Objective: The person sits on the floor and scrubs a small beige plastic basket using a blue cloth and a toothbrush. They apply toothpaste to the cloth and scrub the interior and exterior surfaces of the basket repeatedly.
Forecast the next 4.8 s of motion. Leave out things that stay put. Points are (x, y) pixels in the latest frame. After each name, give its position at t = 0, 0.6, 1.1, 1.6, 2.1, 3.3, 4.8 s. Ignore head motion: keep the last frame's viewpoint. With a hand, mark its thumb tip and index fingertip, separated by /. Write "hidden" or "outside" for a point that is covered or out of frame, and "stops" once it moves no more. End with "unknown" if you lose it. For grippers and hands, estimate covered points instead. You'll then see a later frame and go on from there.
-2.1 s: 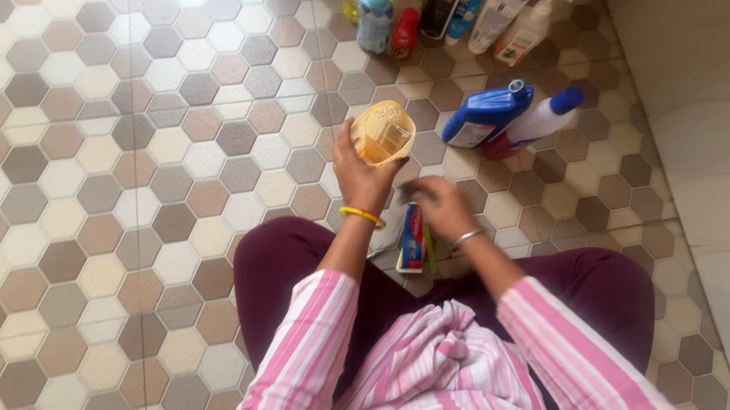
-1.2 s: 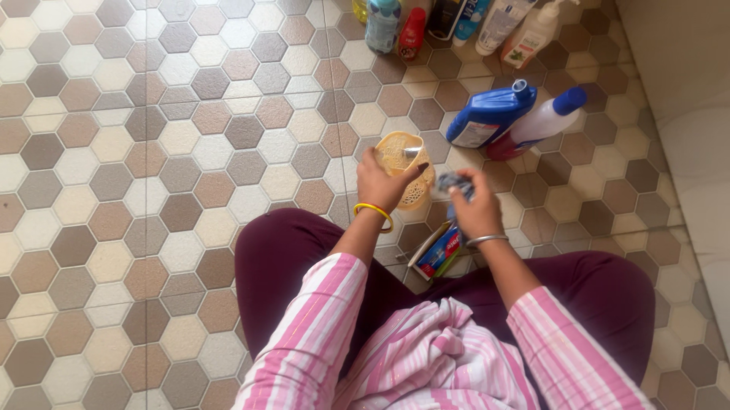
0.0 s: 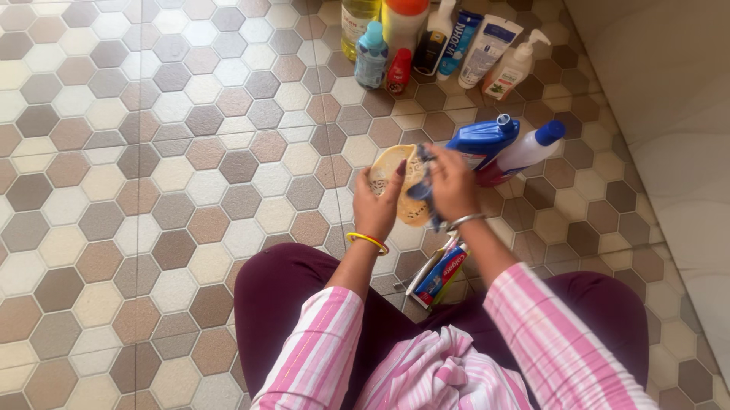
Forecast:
small beige plastic basket: (404, 182) (400, 171) (394, 171) (402, 179) (405, 188) (409, 197) (417, 195)
blue checked cloth: (424, 187) (411, 180) (415, 172) (420, 172) (428, 182) (429, 222) (442, 209)
left hand: (402, 169)/(370, 168) (396, 167)/(368, 166) (398, 166)/(370, 166) (400, 166)/(371, 166) (408, 177)/(377, 171) (416, 189)/(382, 180) (421, 186)/(386, 174)
right hand: (433, 160)/(425, 142) (403, 200)/(406, 171) (408, 184)/(415, 155) (425, 148)/(426, 138) (435, 162)/(434, 151) (439, 210)/(434, 190) (456, 190)/(455, 171)

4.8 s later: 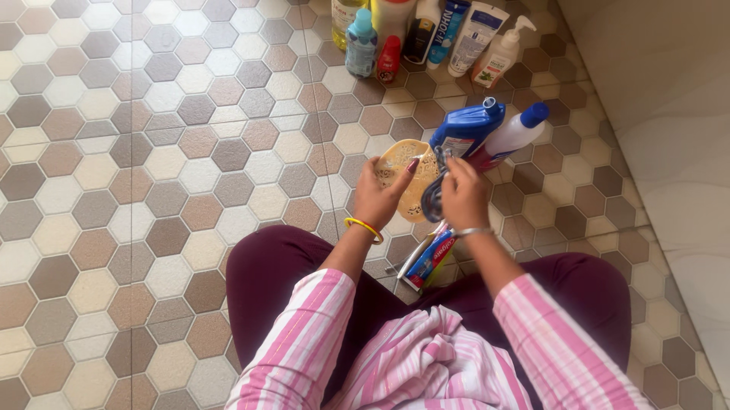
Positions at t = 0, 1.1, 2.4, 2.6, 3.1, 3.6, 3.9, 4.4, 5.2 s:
small beige plastic basket: (411, 178) (415, 199) (402, 181) stops
blue checked cloth: (436, 191) (435, 214) (435, 204) (426, 194) (432, 194) (432, 181) (432, 172) (438, 207) (435, 186)
left hand: (414, 168)/(381, 160) (403, 221)/(401, 173) (423, 216)/(372, 155) (420, 223)/(376, 157) (424, 221)/(381, 154) stops
right hand: (449, 172)/(448, 154) (440, 203)/(436, 188) (436, 189)/(423, 178) (421, 178)/(411, 172) (413, 170)/(404, 164) (403, 169)/(395, 166) (422, 155)/(410, 149) (422, 189)/(413, 186) (423, 169)/(409, 166)

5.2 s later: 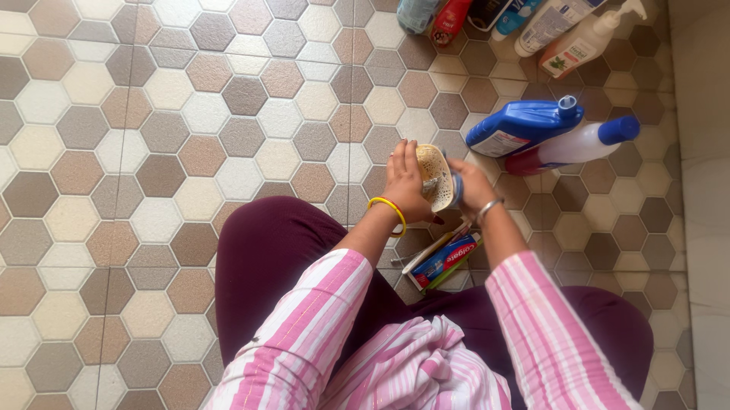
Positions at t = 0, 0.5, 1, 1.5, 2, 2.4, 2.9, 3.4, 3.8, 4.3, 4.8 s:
small beige plastic basket: (431, 178) (433, 178) (454, 205) (459, 220) (470, 189) (462, 189) (463, 194) (464, 191) (466, 199) (460, 202) (443, 181)
blue checked cloth: (456, 188) (454, 228) (480, 213) (499, 220) (559, 193) (507, 217) (505, 228) (492, 203) (511, 237) (491, 243) (487, 216)
left hand: (437, 222)/(409, 140) (436, 218)/(415, 142) (446, 246)/(451, 159) (441, 257)/(447, 161) (478, 225)/(451, 174) (456, 177)/(459, 171) (458, 180)/(467, 165) (459, 179)/(467, 166) (458, 184)/(468, 169) (459, 198)/(467, 178) (436, 172)/(429, 156)
right hand: (448, 168)/(434, 161) (459, 218)/(448, 206) (485, 202)/(487, 187) (486, 210)/(489, 191) (554, 180)/(569, 172) (507, 195)/(516, 184) (514, 204)/(517, 188) (472, 225)/(470, 208) (517, 208)/(517, 199) (488, 211)/(495, 210) (478, 224)/(474, 208)

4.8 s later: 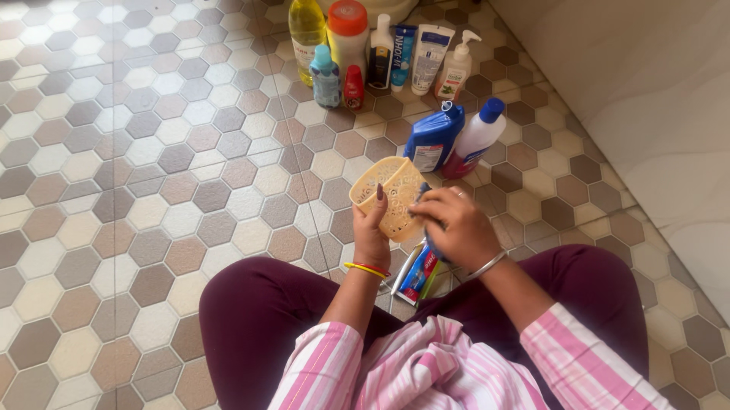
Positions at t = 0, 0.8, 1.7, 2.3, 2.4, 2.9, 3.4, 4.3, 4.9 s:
blue checked cloth: (428, 211) (397, 182) (414, 191) (412, 189) (410, 193) (418, 191) (416, 188) (414, 179) (392, 190)
left hand: (380, 192)/(374, 183) (382, 194)/(377, 182) (373, 194)/(369, 181) (369, 184)/(369, 180) (368, 187)/(370, 177) (365, 181)/(375, 176) (367, 180)/(376, 173) (376, 182)/(380, 174) (374, 182)/(378, 176)
right hand: (425, 220)/(414, 208) (400, 210)/(395, 177) (418, 190)/(413, 170) (407, 226)/(389, 200) (413, 207)/(401, 186) (425, 210)/(413, 192) (426, 197)/(412, 181) (403, 192)/(403, 173) (398, 211)/(388, 188)

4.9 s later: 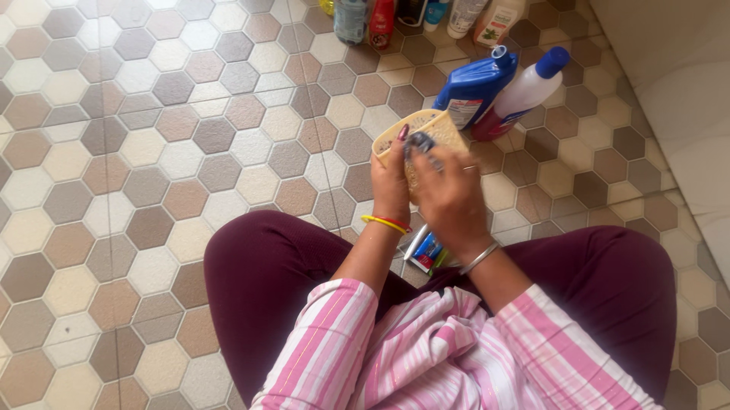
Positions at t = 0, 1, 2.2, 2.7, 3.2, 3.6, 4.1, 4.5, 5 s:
small beige plastic basket: (420, 148) (425, 157) (412, 156) (416, 157) (425, 165) (413, 166) (415, 161) (420, 166) (416, 158)
blue checked cloth: (422, 149) (462, 150) (446, 164) (439, 177) (486, 185) (428, 164) (434, 156) (453, 171) (429, 153)
right hand: (426, 174)/(418, 147) (470, 146)/(468, 127) (455, 175)/(448, 159) (447, 197)/(442, 180) (485, 168)/(486, 156) (437, 174)/(434, 144) (447, 172)/(438, 140) (466, 161)/(465, 130) (431, 187)/(434, 150)

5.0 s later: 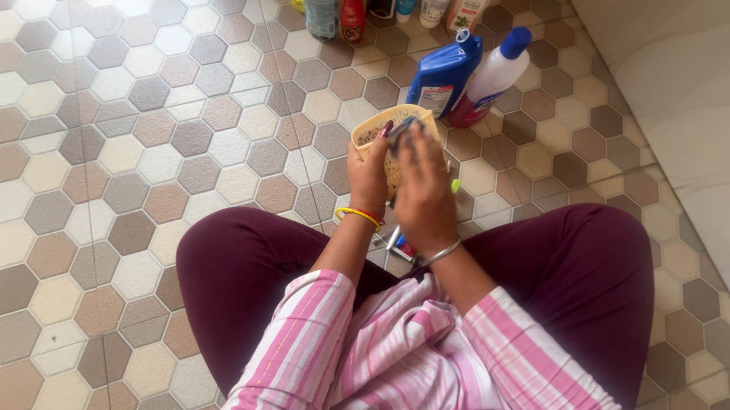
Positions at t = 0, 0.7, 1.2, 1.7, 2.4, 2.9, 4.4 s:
small beige plastic basket: (395, 145) (407, 156) (390, 159) (379, 151) (396, 173) (389, 163) (404, 169)
blue checked cloth: (403, 138) (451, 181) (430, 180) (417, 177) (425, 187) (413, 189) (429, 178)
left hand: (381, 135)/(378, 128) (386, 135)/(379, 136) (377, 150)/(370, 144) (347, 146)/(355, 134) (379, 172)/(377, 157) (376, 163)/(370, 140) (397, 163)/(407, 116)
right hand: (408, 172)/(407, 134) (426, 171)/(437, 136) (408, 193)/(434, 147) (406, 201)/(422, 154) (427, 204)/(420, 154) (421, 208)/(412, 151) (433, 191)/(422, 139)

